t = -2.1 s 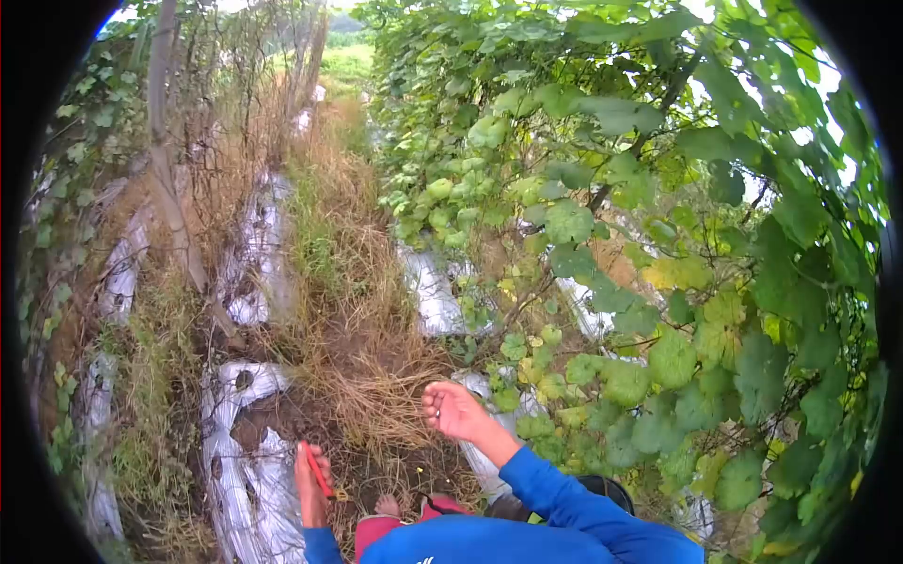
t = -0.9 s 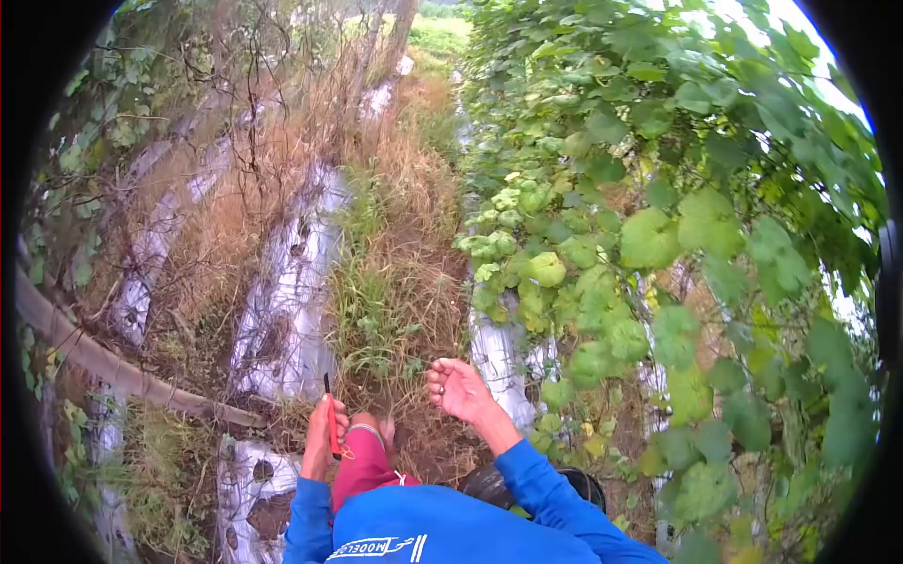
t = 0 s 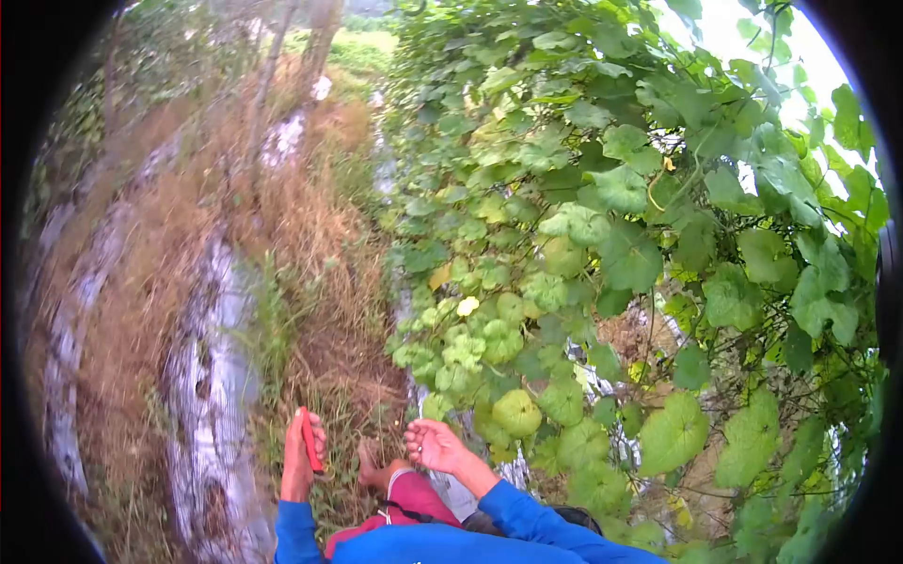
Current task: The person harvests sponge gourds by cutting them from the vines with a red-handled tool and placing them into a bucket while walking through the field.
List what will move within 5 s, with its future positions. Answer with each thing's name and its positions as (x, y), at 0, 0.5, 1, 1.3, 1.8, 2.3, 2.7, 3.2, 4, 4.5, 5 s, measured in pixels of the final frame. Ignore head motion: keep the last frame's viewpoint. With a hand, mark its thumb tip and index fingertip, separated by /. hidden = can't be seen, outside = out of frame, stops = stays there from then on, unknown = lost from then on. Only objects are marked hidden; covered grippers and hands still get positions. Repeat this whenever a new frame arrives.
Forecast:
red-handled cutting tool: (309, 439) (337, 294) (310, 221) (312, 157) (307, 155) (321, 114) (317, 113) (322, 90) (327, 81) (327, 83) (335, 69)
left hand: (298, 412)/(316, 422) (332, 274)/(343, 286) (306, 207)/(313, 216) (311, 147)/(316, 155) (305, 148)/(310, 155) (319, 109)/(323, 113) (314, 109)/(318, 112) (321, 87)/(324, 90) (327, 78)/(329, 82) (326, 81)/(329, 83) (335, 67)/(336, 69)
right hand: (419, 422)/(413, 428) (425, 273)/(421, 277) (382, 205)/(377, 206) (377, 160)/(373, 161) (357, 144)/(355, 145) (369, 108)/(367, 109) (359, 99)/(357, 100) (356, 89)/(354, 90) (361, 82)/(359, 82) (358, 80)/(357, 80) (358, 72)/(356, 73)

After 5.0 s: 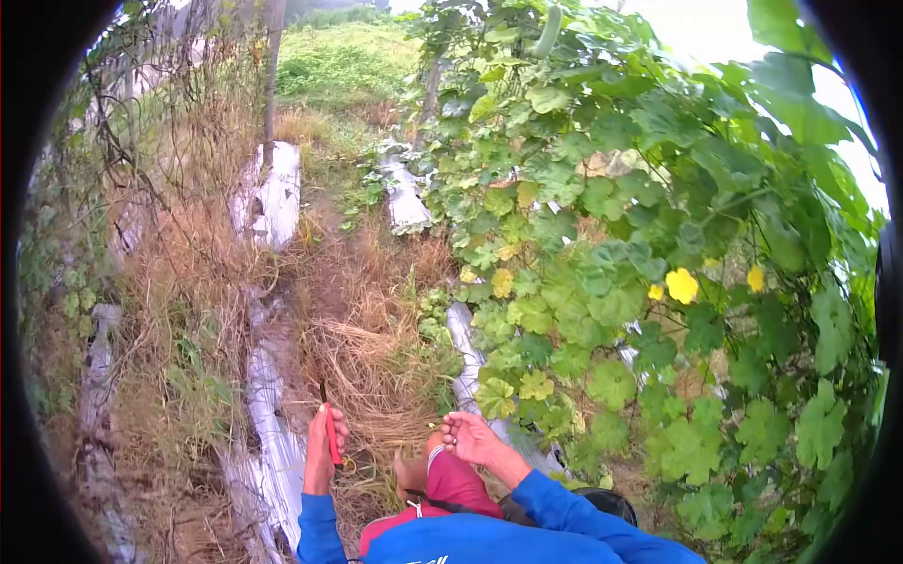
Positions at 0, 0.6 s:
red-handled cutting tool: (332, 430) (338, 298)
left hand: (321, 408)/(337, 419) (328, 279)/(341, 289)
right hand: (454, 415)/(449, 421) (443, 259)/(439, 262)

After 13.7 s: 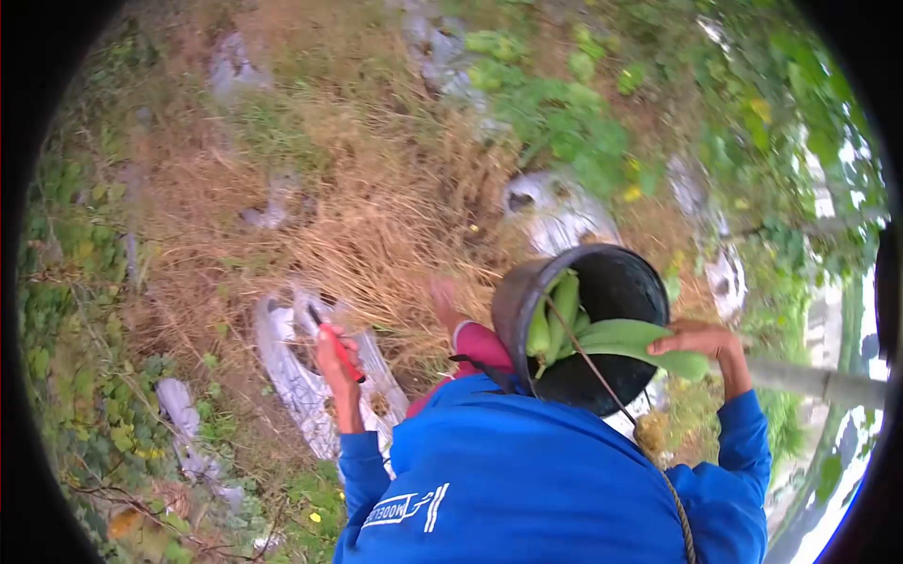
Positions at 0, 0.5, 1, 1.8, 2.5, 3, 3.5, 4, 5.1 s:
red-handled cutting tool: (337, 348) (248, 167) (219, 29) outside outside outside outside hidden hidden
curved green sponge gourd: (635, 341) (513, 184) (406, 65) hidden hidden hidden hidden hidden hidden
left hand: (320, 333)/(339, 333) (238, 159)/(258, 161) (216, 26)/(229, 30) outside outside outside outside unknown
right hand: (650, 351)/(656, 348) (523, 209)/(568, 209) (418, 45)/(436, 63) outside outside outside outside outside outside

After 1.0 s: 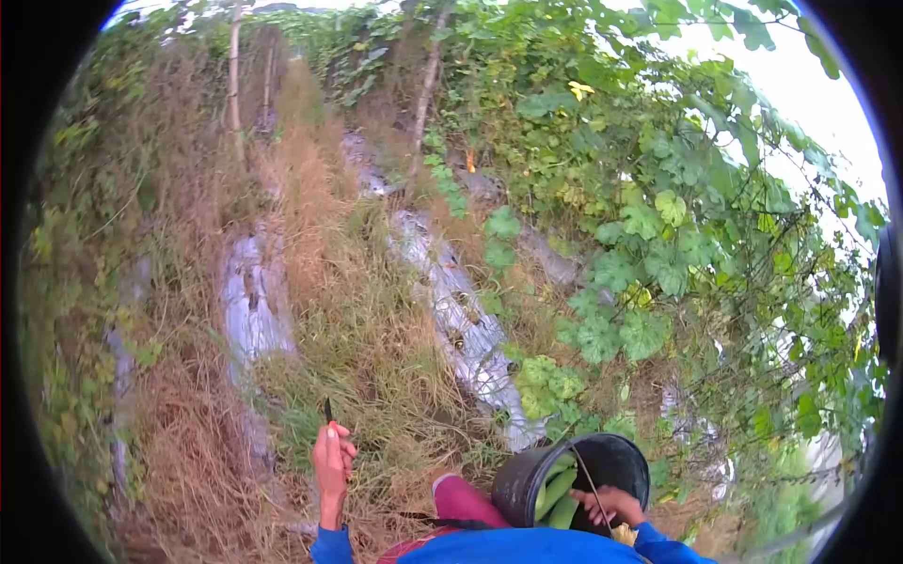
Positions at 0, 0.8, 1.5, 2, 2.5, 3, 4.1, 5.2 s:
red-handled cutting tool: (333, 431) (362, 260) (318, 171) (314, 158) (303, 101) (297, 68) (317, 64) (313, 48)
left hand: (331, 430)/(347, 436) (358, 251)/(367, 261) (317, 165)/(322, 172) (311, 151)/(316, 158) (301, 96)/(306, 99) (298, 67)/(303, 66) (310, 67)/(319, 65) (313, 49)/(314, 50)
right hand: (576, 498)/(590, 513) (444, 246)/(448, 255) (369, 164)/(371, 172) (350, 140)/(353, 144) (330, 125)/(331, 129) (309, 109)/(309, 112) (321, 90)/(320, 93) (329, 35)/(334, 32)

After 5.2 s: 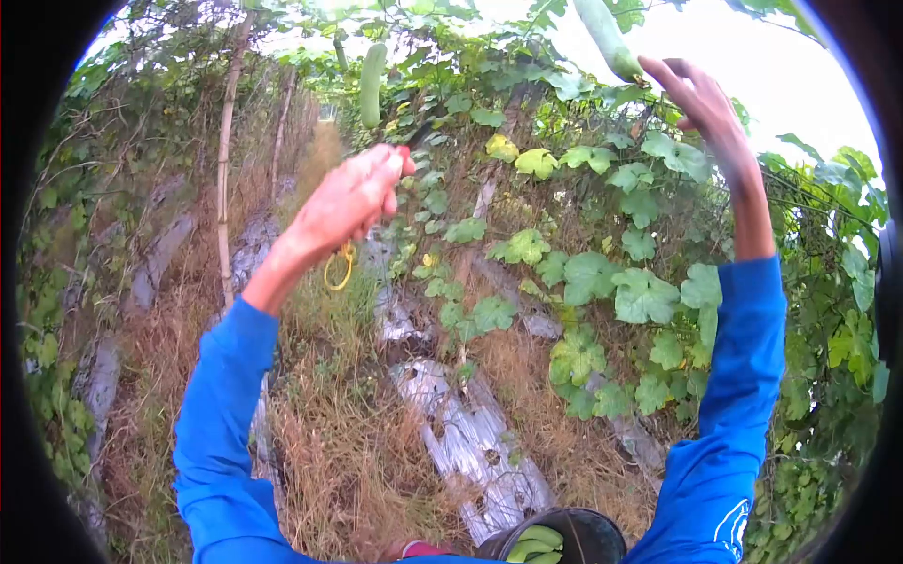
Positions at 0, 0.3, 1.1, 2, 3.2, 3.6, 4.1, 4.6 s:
red-handled cutting tool: (401, 154) (469, 53) hidden (366, 39) hidden hidden (237, 259) (269, 325)
thick green sponge gourd: (605, 34) (612, 39) (612, 58) (468, 103) (396, 90) (416, 120) (478, 288) (445, 342)
tapered green sponge gourd: (371, 85) (371, 85) (371, 85) (371, 85) (370, 87) (390, 114) (465, 308) (425, 363)
left hand: (404, 160)/(408, 171) (469, 59)/(461, 65) (570, 10)/(567, 10) (370, 45)/(366, 45) (381, 50)/(379, 44) (319, 77)/(314, 77) (239, 258)/(237, 265) (270, 314)/(270, 326)
right hand: (651, 79)/(659, 73) (591, 35)/(618, 37) (591, 62)/(623, 65) (456, 100)/(458, 107) (401, 84)/(387, 88) (425, 118)/(406, 128) (472, 283)/(477, 300) (433, 326)/(434, 354)

